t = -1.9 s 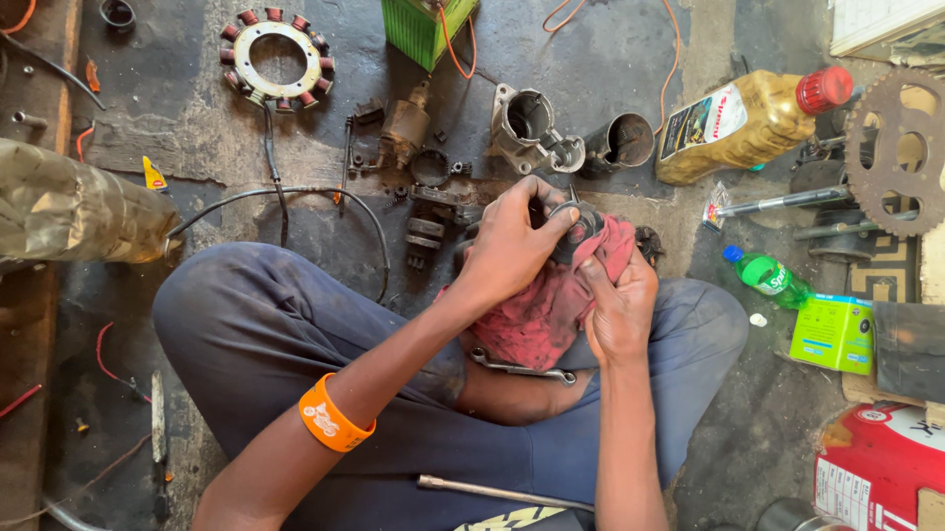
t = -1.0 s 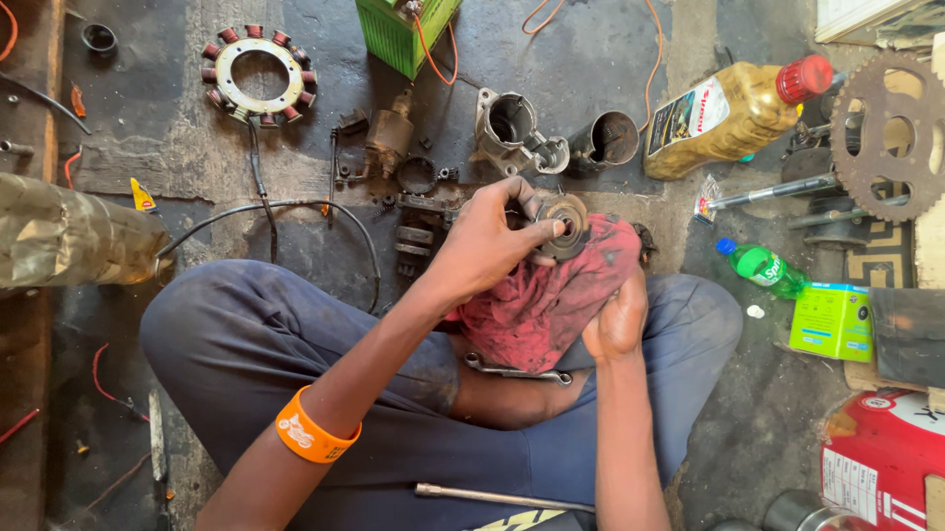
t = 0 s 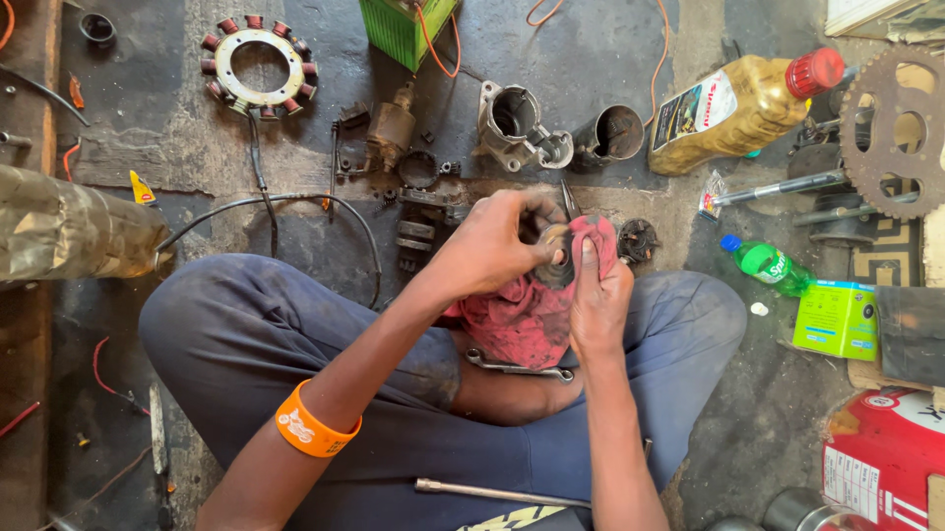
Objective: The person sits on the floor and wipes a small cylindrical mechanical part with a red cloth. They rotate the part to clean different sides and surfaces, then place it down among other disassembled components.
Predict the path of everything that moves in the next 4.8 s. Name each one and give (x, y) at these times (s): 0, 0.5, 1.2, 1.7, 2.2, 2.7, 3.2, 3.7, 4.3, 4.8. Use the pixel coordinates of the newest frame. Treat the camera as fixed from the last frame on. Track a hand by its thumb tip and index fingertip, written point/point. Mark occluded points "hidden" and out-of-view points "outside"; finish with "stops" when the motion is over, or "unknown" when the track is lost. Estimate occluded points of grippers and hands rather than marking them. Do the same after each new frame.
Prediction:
dark cylindrical metal part: (555, 254) (554, 233) (557, 232) (562, 245) (555, 223) (559, 220) (568, 239) (557, 239) (560, 246) (549, 249)
stained red cloth: (534, 307) (535, 299) (537, 298) (533, 303) (541, 294) (542, 298) (548, 299) (543, 296) (548, 302) (551, 296)
left hand: (558, 251)/(554, 229) (556, 237)/(552, 203) (555, 245)/(548, 209) (559, 258)/(553, 226) (554, 238)/(548, 199) (558, 237)/(546, 199) (568, 262)/(541, 221) (555, 240)/(551, 199) (554, 267)/(569, 193) (539, 283)/(561, 205)
right hand: (586, 241)/(573, 226) (577, 253)/(567, 228) (570, 257)/(571, 231) (637, 240)/(583, 220) (650, 257)/(627, 221) (614, 269)/(592, 238) (605, 250)/(581, 242) (619, 262)/(594, 231) (596, 250)/(576, 240) (612, 256)/(592, 223)

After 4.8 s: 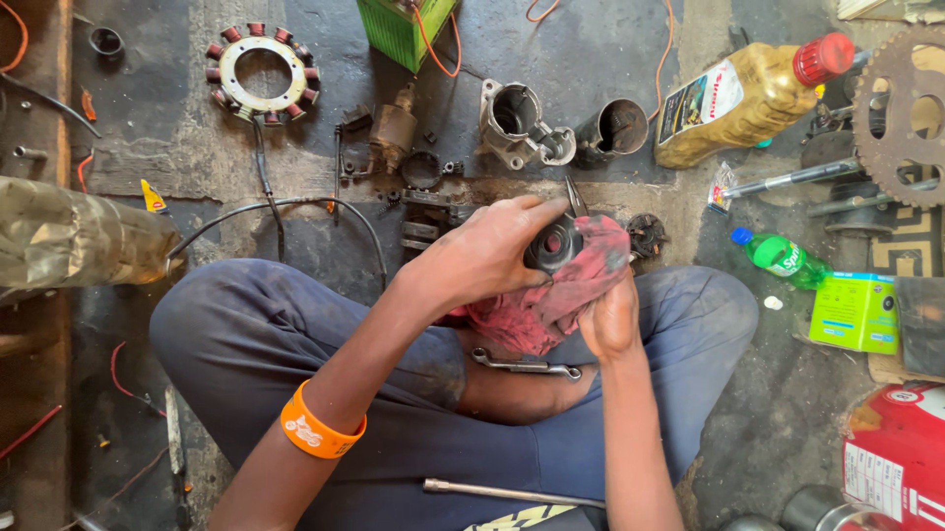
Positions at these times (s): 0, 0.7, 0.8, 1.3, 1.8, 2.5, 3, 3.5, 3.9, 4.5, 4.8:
dark cylindrical metal part: (554, 245) (560, 265) (560, 267) (557, 233) (549, 216) (551, 207) (553, 214) (566, 238) (574, 244) (582, 257) (583, 264)
stained red cloth: (558, 292) (557, 308) (555, 309) (559, 289) (563, 284) (605, 296) (586, 303) (571, 300) (571, 301) (574, 304) (581, 302)
left hand: (544, 280)/(565, 200) (555, 300)/(580, 217) (554, 298)/(582, 219) (555, 274)/(563, 184) (551, 260)/(552, 162) (553, 255)/(552, 151) (556, 265)/(558, 158) (561, 285)/(577, 186) (558, 296)/(588, 198) (572, 299)/(595, 211) (573, 301)/(600, 215)
right hand: (619, 251)/(599, 217) (593, 239)/(580, 221) (599, 237)/(575, 226) (638, 241)/(608, 218) (664, 258)/(638, 213) (699, 301)/(678, 252) (611, 294)/(598, 253) (618, 322)/(581, 234) (592, 278)/(587, 232) (601, 282)/(604, 252) (610, 274)/(614, 259)

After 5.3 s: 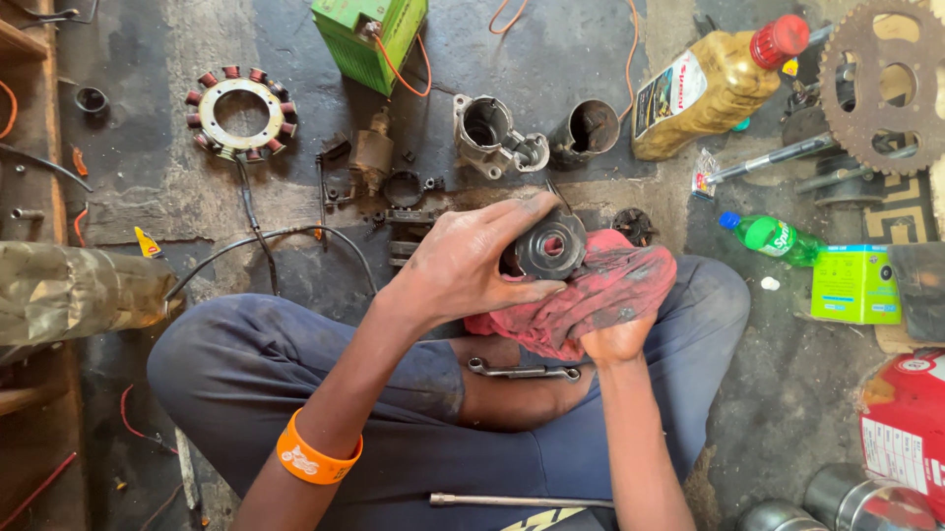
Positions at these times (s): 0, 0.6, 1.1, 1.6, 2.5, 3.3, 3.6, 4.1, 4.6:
dark cylindrical metal part: (551, 246) (555, 258) (556, 267) (558, 260) (566, 254) (558, 249) (546, 245) (545, 240) (544, 253)
stained red cloth: (588, 292) (580, 295) (581, 292) (578, 299) (587, 295) (592, 292) (574, 295) (573, 291) (563, 296)
left hand: (553, 294)/(552, 196) (551, 305)/(558, 211) (547, 303)/(563, 215) (561, 300)/(562, 213) (567, 299)/(568, 206) (561, 295)/(542, 204) (558, 286)/(538, 196) (558, 282)/(535, 194) (549, 298)/(538, 208)
right hand: (665, 272)/(623, 240) (584, 284)/(583, 242) (586, 262)/(586, 233) (594, 251)/(584, 227) (639, 250)/(599, 231) (613, 280)/(610, 235) (584, 264)/(577, 247) (588, 267)/(575, 249) (577, 260)/(565, 251)

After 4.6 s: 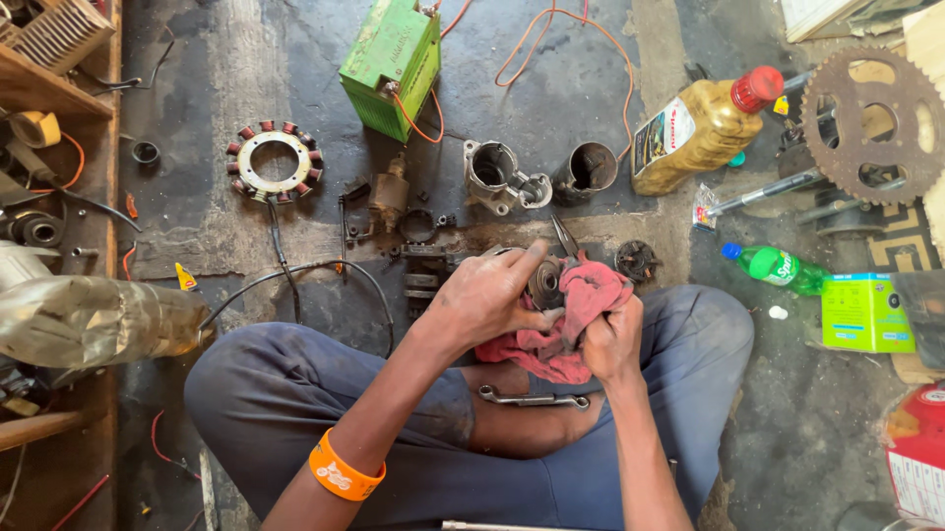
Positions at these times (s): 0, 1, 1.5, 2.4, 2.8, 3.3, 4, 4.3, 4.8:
dark cylindrical metal part: (548, 282) (545, 277) (551, 284) (547, 283) (557, 276) (555, 273) (557, 273) (556, 259) (532, 257)
left hand: (553, 324)/(541, 241) (553, 318)/(535, 238) (561, 326)/(542, 249) (562, 324)/(540, 248) (552, 313)/(550, 232) (556, 313)/(550, 231) (556, 314)/(561, 229) (554, 265)/(585, 253) (511, 224)/(554, 238)
right hand: (579, 289)/(568, 281) (584, 296)/(570, 293) (584, 287)/(570, 283) (588, 286)/(571, 285) (629, 297)/(625, 262) (611, 284)/(600, 260) (613, 289)/(605, 259) (622, 291)/(617, 260) (600, 287)/(586, 267)

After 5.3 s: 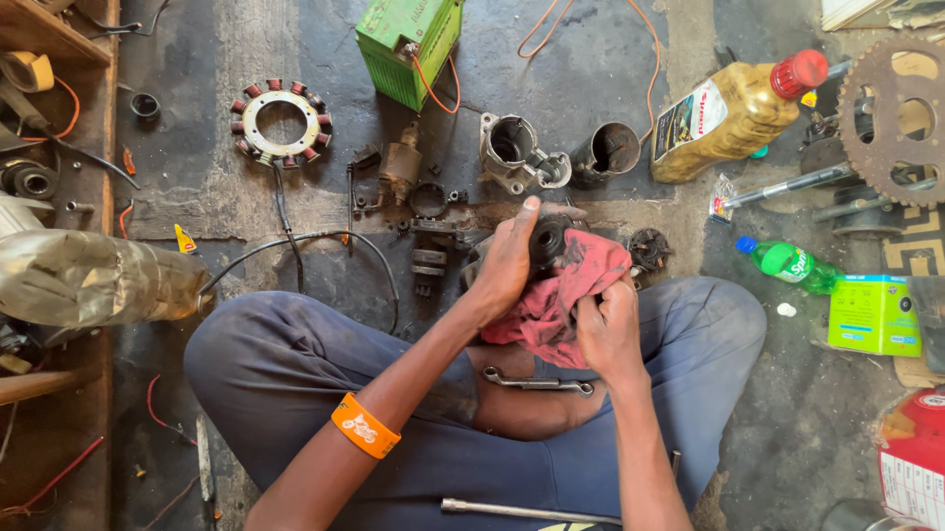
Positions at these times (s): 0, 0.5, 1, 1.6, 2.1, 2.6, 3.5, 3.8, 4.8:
dark cylindrical metal part: (548, 242) (551, 241) (552, 242) (542, 252) (520, 222) (510, 212) (515, 213) (520, 211) (532, 228)
stained red cloth: (563, 292) (564, 282) (562, 283) (553, 291) (574, 293) (553, 306) (560, 309) (552, 302) (624, 287)
left hand: (530, 202)/(573, 225) (531, 203)/(528, 243) (532, 204)/(528, 242) (536, 206)/(549, 219) (501, 180)/(547, 206) (493, 171)/(536, 190) (497, 173)/(542, 196) (500, 172)/(546, 196) (512, 175)/(572, 198)
right hand: (582, 287)/(572, 281) (566, 286)/(561, 268) (572, 279)/(564, 280) (562, 280)/(562, 243) (643, 267)/(623, 236) (586, 283)/(581, 287) (616, 261)/(593, 263) (603, 273)/(589, 278) (748, 282)/(722, 264)

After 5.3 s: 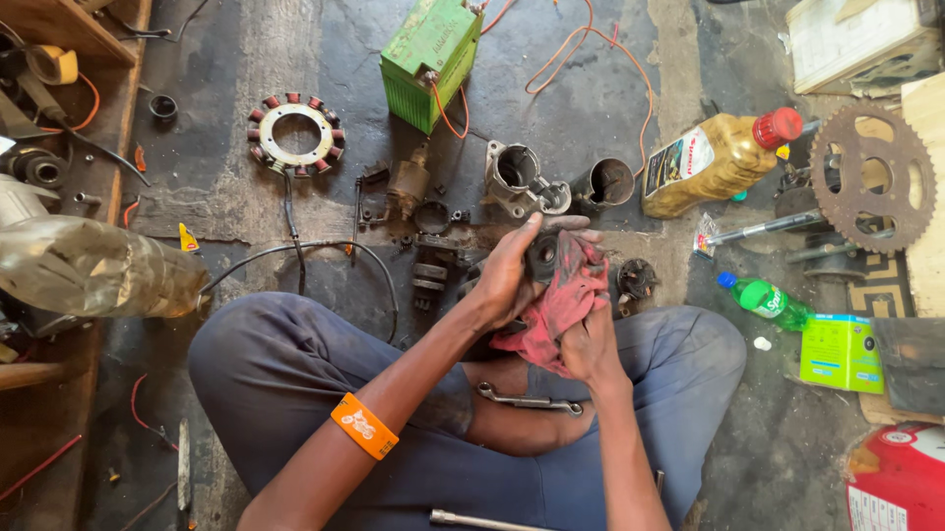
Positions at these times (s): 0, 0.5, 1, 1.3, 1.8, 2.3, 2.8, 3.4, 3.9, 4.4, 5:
dark cylindrical metal part: (543, 255) (544, 265) (540, 262) (543, 257) (531, 249) (541, 270) (536, 275) (544, 271) (536, 264) (529, 260) (537, 253)
stained red cloth: (561, 299) (582, 307) (575, 312) (581, 310) (575, 313) (559, 310) (552, 306) (551, 312) (570, 320) (561, 317) (583, 306)
left hand: (537, 211)/(586, 224) (527, 212)/(579, 237) (518, 213)/(572, 232) (536, 215)/(574, 223) (505, 196)/(560, 222) (536, 218)/(588, 232) (539, 221)/(589, 241) (522, 206)/(591, 254) (509, 193)/(584, 231) (528, 212)/(567, 219) (517, 194)/(578, 212)
right hand: (566, 300)/(560, 292) (629, 291)/(595, 265) (617, 285)/(600, 300) (631, 285)/(613, 290) (615, 291)/(602, 289) (560, 306)/(550, 298) (551, 307)/(550, 306) (548, 310)/(542, 296) (591, 315)/(591, 293) (573, 313)/(558, 297) (614, 311)/(617, 263)

